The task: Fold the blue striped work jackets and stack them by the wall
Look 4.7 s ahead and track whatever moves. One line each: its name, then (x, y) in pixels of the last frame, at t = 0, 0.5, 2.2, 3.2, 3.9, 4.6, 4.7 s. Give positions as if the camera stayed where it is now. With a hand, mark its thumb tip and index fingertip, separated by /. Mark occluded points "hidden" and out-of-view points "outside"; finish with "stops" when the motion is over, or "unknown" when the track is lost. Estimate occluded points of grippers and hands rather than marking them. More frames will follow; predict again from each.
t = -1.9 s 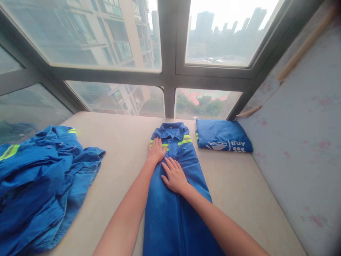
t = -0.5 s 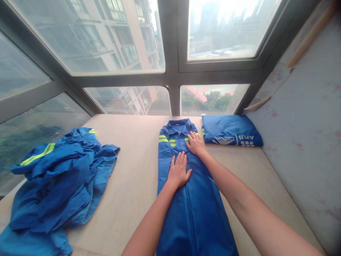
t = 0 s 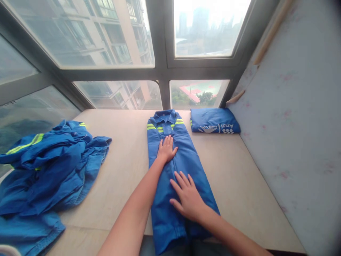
blue striped work jacket: (177, 171) (178, 173) (177, 170) (177, 164) (183, 190) stops
left hand: (177, 148)/(173, 138) (177, 152)/(178, 143) (151, 177)/(161, 174) (171, 166)/(169, 155) (151, 193)/(163, 183) (153, 190)/(163, 188) (153, 189)/(163, 187)
right hand: (173, 201)/(171, 181) (172, 210)/(170, 192) (188, 137)/(189, 134) (188, 160)/(186, 151) (211, 183)/(200, 178) (211, 179)/(203, 179) (210, 179)/(202, 178)

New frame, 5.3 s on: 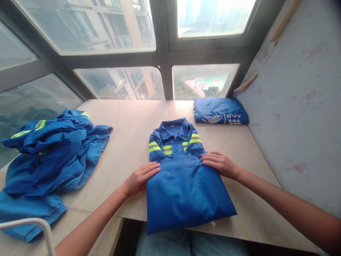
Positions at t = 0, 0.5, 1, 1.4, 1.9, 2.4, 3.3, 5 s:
blue striped work jacket: (182, 178) (175, 138) (179, 146) (176, 150) (173, 154) (175, 155) (172, 157) (223, 94)
left hand: (152, 180)/(161, 171) (155, 147)/(156, 152) (157, 153)/(158, 152) (153, 157)/(147, 150) (174, 150)/(174, 139) (175, 152)/(175, 141) (145, 150)/(142, 146) (199, 96)/(198, 92)
right hand: (209, 166)/(201, 166) (202, 136)/(201, 140) (205, 143)/(204, 146) (203, 149)/(204, 138) (181, 146)/(179, 136) (202, 122)/(204, 116) (193, 142)/(192, 136) (254, 95)/(253, 91)

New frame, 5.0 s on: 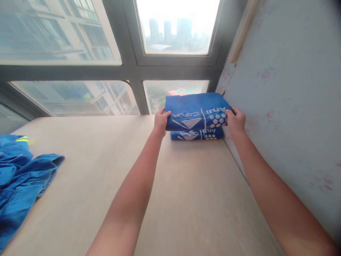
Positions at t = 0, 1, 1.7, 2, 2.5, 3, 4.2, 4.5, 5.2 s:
blue striped work jacket: (197, 112) (197, 125) stops
blue striped work jacket with worn white patch: (11, 164) (11, 164) (11, 164) outside outside (50, 218) outside (139, 252) (138, 255)
left hand: (172, 115)/(172, 111) (163, 185)/(167, 174) (33, 187)/(22, 174) outside unknown
right hand: (225, 113)/(225, 108) (209, 165)/(208, 157) (209, 171)/(207, 161) (209, 172)/(207, 161) (209, 171)/(207, 161) (208, 168)/(205, 161) (209, 168)/(206, 161) (209, 168)/(207, 161) (204, 170)/(201, 166)

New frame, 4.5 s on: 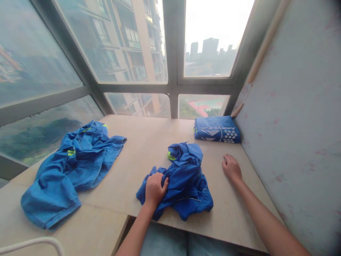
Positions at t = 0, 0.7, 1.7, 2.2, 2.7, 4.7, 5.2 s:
blue striped work jacket with worn white patch: (179, 182) (180, 182) (173, 190) (167, 186) (159, 186) hidden (169, 144)
left hand: (167, 179)/(164, 180) (166, 181)/(165, 185) (178, 179)/(177, 168) (177, 182)/(184, 174) (202, 185)/(202, 179) unknown
right hand: (225, 162)/(224, 157) (221, 160)/(219, 159) (181, 215)/(178, 192) (215, 207)/(210, 202) (204, 190)/(203, 183) unknown

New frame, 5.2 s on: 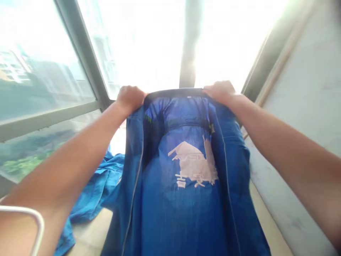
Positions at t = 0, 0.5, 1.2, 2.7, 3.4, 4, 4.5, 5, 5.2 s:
blue striped work jacket with worn white patch: (186, 178) (176, 189) (177, 205) (181, 208) (183, 210) (185, 210) (185, 210) (184, 206) (184, 207)
left hand: (147, 95)/(142, 97) (157, 139)/(158, 135) (120, 227)/(120, 228) outside/(189, 255) (187, 247)/(188, 248) (194, 253)/outside (192, 254)/outside outside/(191, 254) (189, 254)/outside

